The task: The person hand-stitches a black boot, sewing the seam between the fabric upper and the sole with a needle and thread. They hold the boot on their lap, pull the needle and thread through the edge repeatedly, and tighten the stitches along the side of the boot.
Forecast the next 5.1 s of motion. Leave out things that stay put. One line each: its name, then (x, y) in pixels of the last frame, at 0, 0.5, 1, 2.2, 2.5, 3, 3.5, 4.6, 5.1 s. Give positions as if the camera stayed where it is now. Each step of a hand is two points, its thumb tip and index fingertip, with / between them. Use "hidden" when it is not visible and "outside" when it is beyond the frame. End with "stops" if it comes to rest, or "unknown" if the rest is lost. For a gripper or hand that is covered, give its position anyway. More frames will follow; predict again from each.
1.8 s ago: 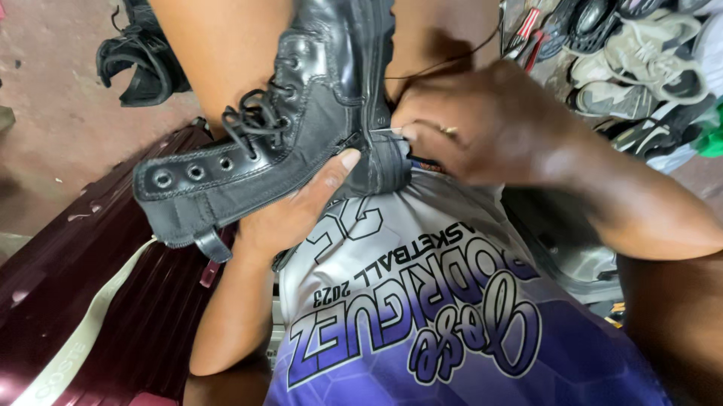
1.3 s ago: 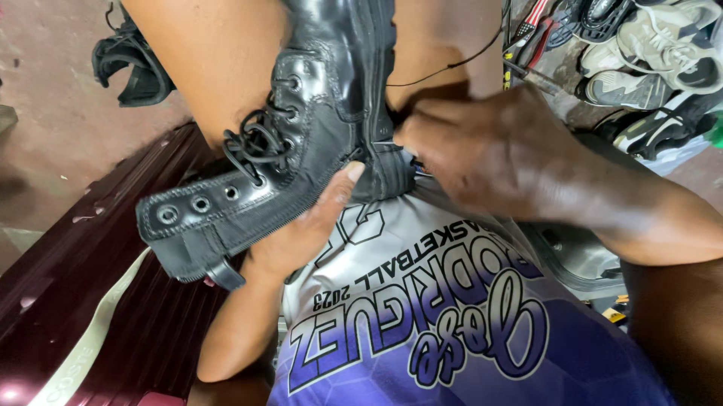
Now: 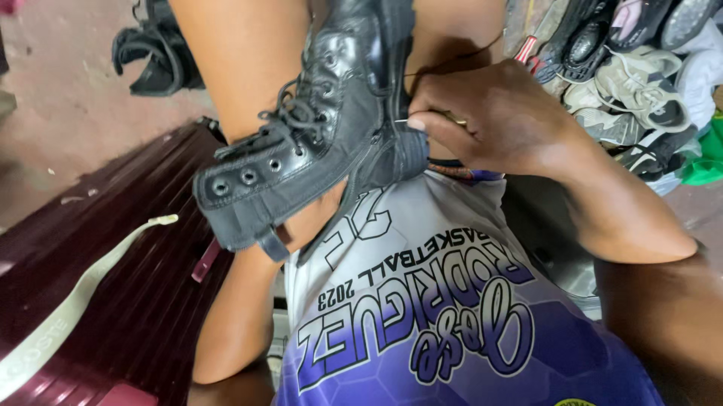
black lace-up boot: (345, 126) (325, 116) (305, 100) (359, 120) (341, 123) (319, 104) (340, 98) (336, 98) (313, 95)
stitching awl with wooden handle: (438, 118) (393, 127) hidden (549, 122) (486, 158) (423, 160) (458, 173) (397, 165) (386, 164)
black sewing thread: (463, 58) (463, 58) (463, 58) (454, 122) (451, 96) (456, 76) (437, 85) (466, 109) (479, 91)
left hand: (340, 166)/(337, 153) (292, 174)/(309, 174) (308, 138)/(311, 118) (334, 207)/(338, 181) (348, 334)/(342, 302) (368, 165)/(381, 147) (360, 161)/(381, 127) (382, 185)/(383, 83) (386, 193)/(363, 81)
right hand: (415, 127)/(425, 115) (394, 138)/(407, 130) (378, 134)/(389, 122) (491, 129)/(546, 122) (442, 167)/(483, 147) (400, 177)/(417, 143) (429, 188)/(433, 152) (380, 172)/(399, 167) (369, 168)/(381, 152)

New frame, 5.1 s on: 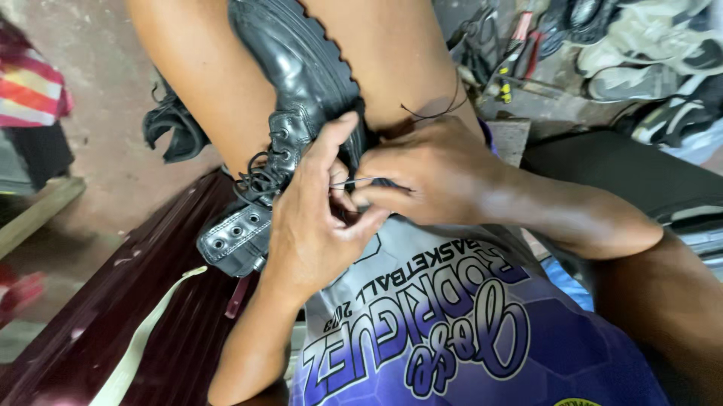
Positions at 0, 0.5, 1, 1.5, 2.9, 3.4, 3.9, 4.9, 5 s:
black lace-up boot: (307, 130) (303, 144) (314, 153) (330, 163) (316, 172) (319, 174) (345, 177) (331, 160) (317, 160)
stitching awl with wooden handle: (382, 183) (390, 178) (397, 174) (425, 162) (410, 161) (460, 129) (396, 171) hidden hidden
black sewing thread: (429, 115) (433, 105) (436, 95) (443, 94) (445, 92) (428, 103) (424, 91) (422, 115) (420, 123)
left hand: (390, 208)/(342, 113) (391, 203)/(310, 103) (363, 242)/(347, 195) (291, 237)/(298, 237) (326, 204)/(321, 191) (329, 218)/(329, 203) (363, 211)/(357, 194) (363, 192)/(355, 169) (346, 197)/(338, 171)

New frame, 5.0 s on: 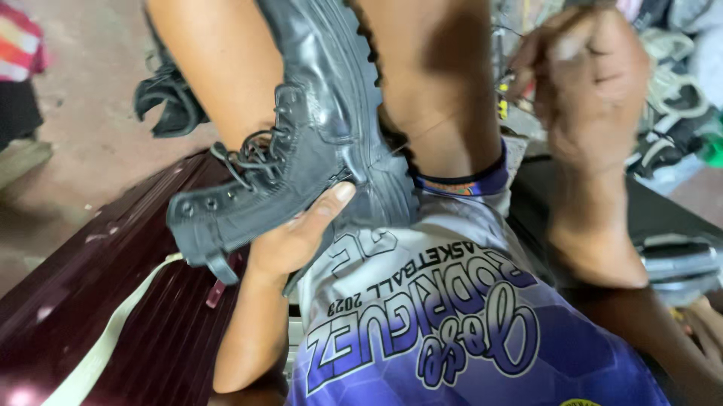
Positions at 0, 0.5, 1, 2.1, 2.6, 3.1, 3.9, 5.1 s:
black lace-up boot: (316, 152) (285, 139) (300, 129) (339, 144) (343, 145) (343, 146) (343, 129) (328, 148)
stitching awl with wooden handle: hidden outside (541, 147) (398, 150) (399, 147) (412, 141) (431, 133) (386, 148)
black sewing thread: (435, 127) (443, 94) (450, 72) stops
left hand: (344, 192)/(339, 166) (318, 204)/(304, 175) (333, 192)/(324, 169) (368, 182)/(359, 162) (371, 186)/(367, 167) (373, 185)/(361, 160) (320, 208)/(315, 198) (333, 182)/(332, 173)
right hand: (566, 40)/(548, 67) (577, 7)/(552, 30) (490, 117)/(474, 121) (437, 161)/(408, 141) (433, 151)/(422, 137) (398, 146)/(405, 143) (409, 141)/(416, 130) (393, 162)/(404, 141)

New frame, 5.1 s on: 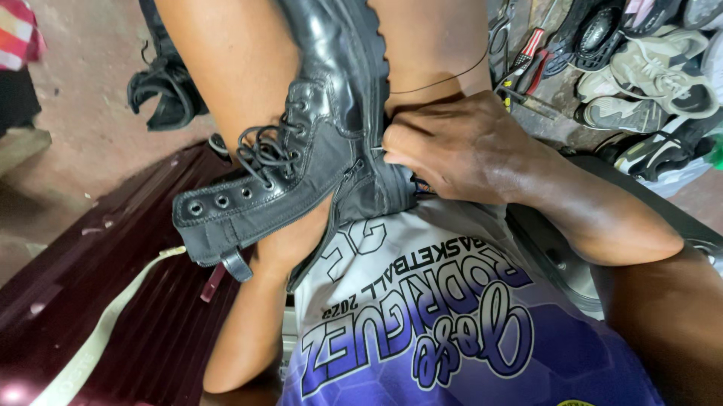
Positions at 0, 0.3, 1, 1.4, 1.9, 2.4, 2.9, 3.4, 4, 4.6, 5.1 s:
black lace-up boot: (325, 144) (331, 143) (328, 146) (318, 144) (313, 127) (311, 136) (312, 132) (315, 133) (315, 147) (323, 144) (322, 148)
stitching awl with wooden handle: (382, 149) (379, 147) (509, 98) (468, 151) (441, 158) (412, 165) (381, 172) (411, 156) (449, 134) (412, 153) (405, 154)
black sewing thread: (443, 80) (443, 80) (426, 120) (423, 148) (440, 82) (458, 88) (451, 117) (433, 119) (413, 122) (435, 106) (437, 111)
left hand: (330, 180)/(329, 170) (329, 182)/(324, 186) (321, 221)/(316, 198) (378, 307)/(367, 274) (355, 173)/(356, 161) (282, 158)/(249, 115) (388, 196)/(346, 91) (399, 192)/(317, 70) (248, 283)/(259, 275) (325, 186)/(322, 168) (238, 233)/(204, 218)
right hand: (389, 163)/(400, 143) (406, 155)/(401, 144) (455, 119)/(525, 103) (424, 171)/(480, 143) (389, 201)/(407, 157) (403, 163)/(390, 138) (374, 174)/(377, 152) unknown

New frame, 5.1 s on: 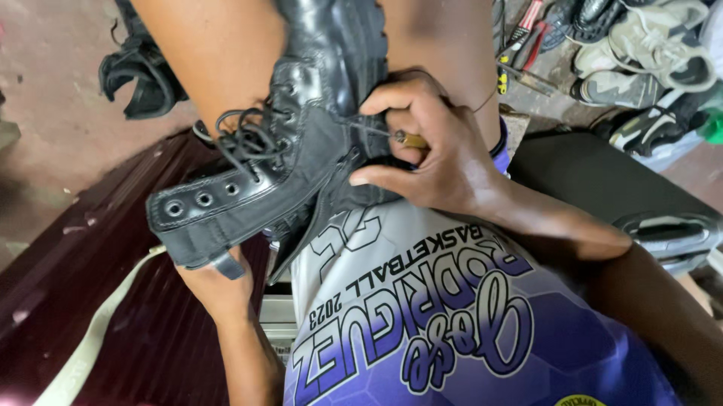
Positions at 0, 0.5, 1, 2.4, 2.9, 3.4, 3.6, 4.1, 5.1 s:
black lace-up boot: (316, 133) (313, 128) (310, 134) (340, 137) (344, 148) (338, 154) (330, 143) (297, 130) (286, 109)
stitching awl with wooden handle: (403, 138) (450, 137) (435, 143) hidden (481, 26) (461, 40) (454, 45) (609, 31) (392, 114)
black sewing thread: (441, 90) (408, 93) (399, 133) (485, 108) (412, 108) (403, 119) (417, 94) (457, 94) (426, 45)
left hand: (231, 225)/(194, 211) (312, 174)/(311, 153) (320, 179)/(319, 157) (361, 189)/(356, 168) (356, 204)/(354, 179) (354, 201)/(350, 172) (347, 198)/(345, 165) (325, 174)/(320, 145) (326, 163)/(321, 128)
right hand: (356, 177)/(371, 110) (430, 175)/(427, 80) (405, 151)/(423, 136) (380, 126)/(401, 131) (469, 45)/(460, 86) (443, 67)/(447, 104) (445, 61)/(436, 96) (637, 8)/(570, 22) (423, 118)/(405, 102)

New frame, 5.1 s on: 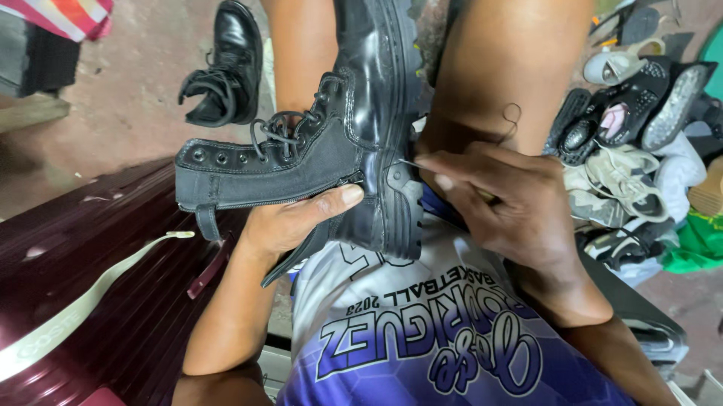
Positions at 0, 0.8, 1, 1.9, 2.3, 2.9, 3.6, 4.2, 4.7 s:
black lace-up boot: (337, 141) (360, 156) (366, 158) (369, 163) (353, 165) (351, 167) (348, 166) (368, 163) (365, 160)
stitching awl with wooden handle: (420, 167) hidden hidden (420, 168) (409, 170) (407, 169) (407, 168) (427, 163) (448, 169)
black sewing thread: (509, 122) (509, 122) (509, 122) (509, 122) (509, 122) (509, 122) (509, 122) (472, 119) (450, 146)
left hand: (351, 197)/(355, 167) (384, 204)/(378, 173) (386, 205)/(383, 179) (289, 235)/(285, 222) (314, 222)/(311, 208) (285, 224)/(297, 234) (335, 204)/(333, 194) (357, 193)/(356, 189) (348, 197)/(346, 196)
right hand: (444, 176)/(433, 159) (447, 191)/(423, 165) (441, 186)/(420, 166) (431, 174)/(437, 167) (411, 177)/(422, 169) (410, 181)/(425, 171) (404, 180)/(424, 168) (415, 169)/(454, 162) (428, 187)/(480, 174)

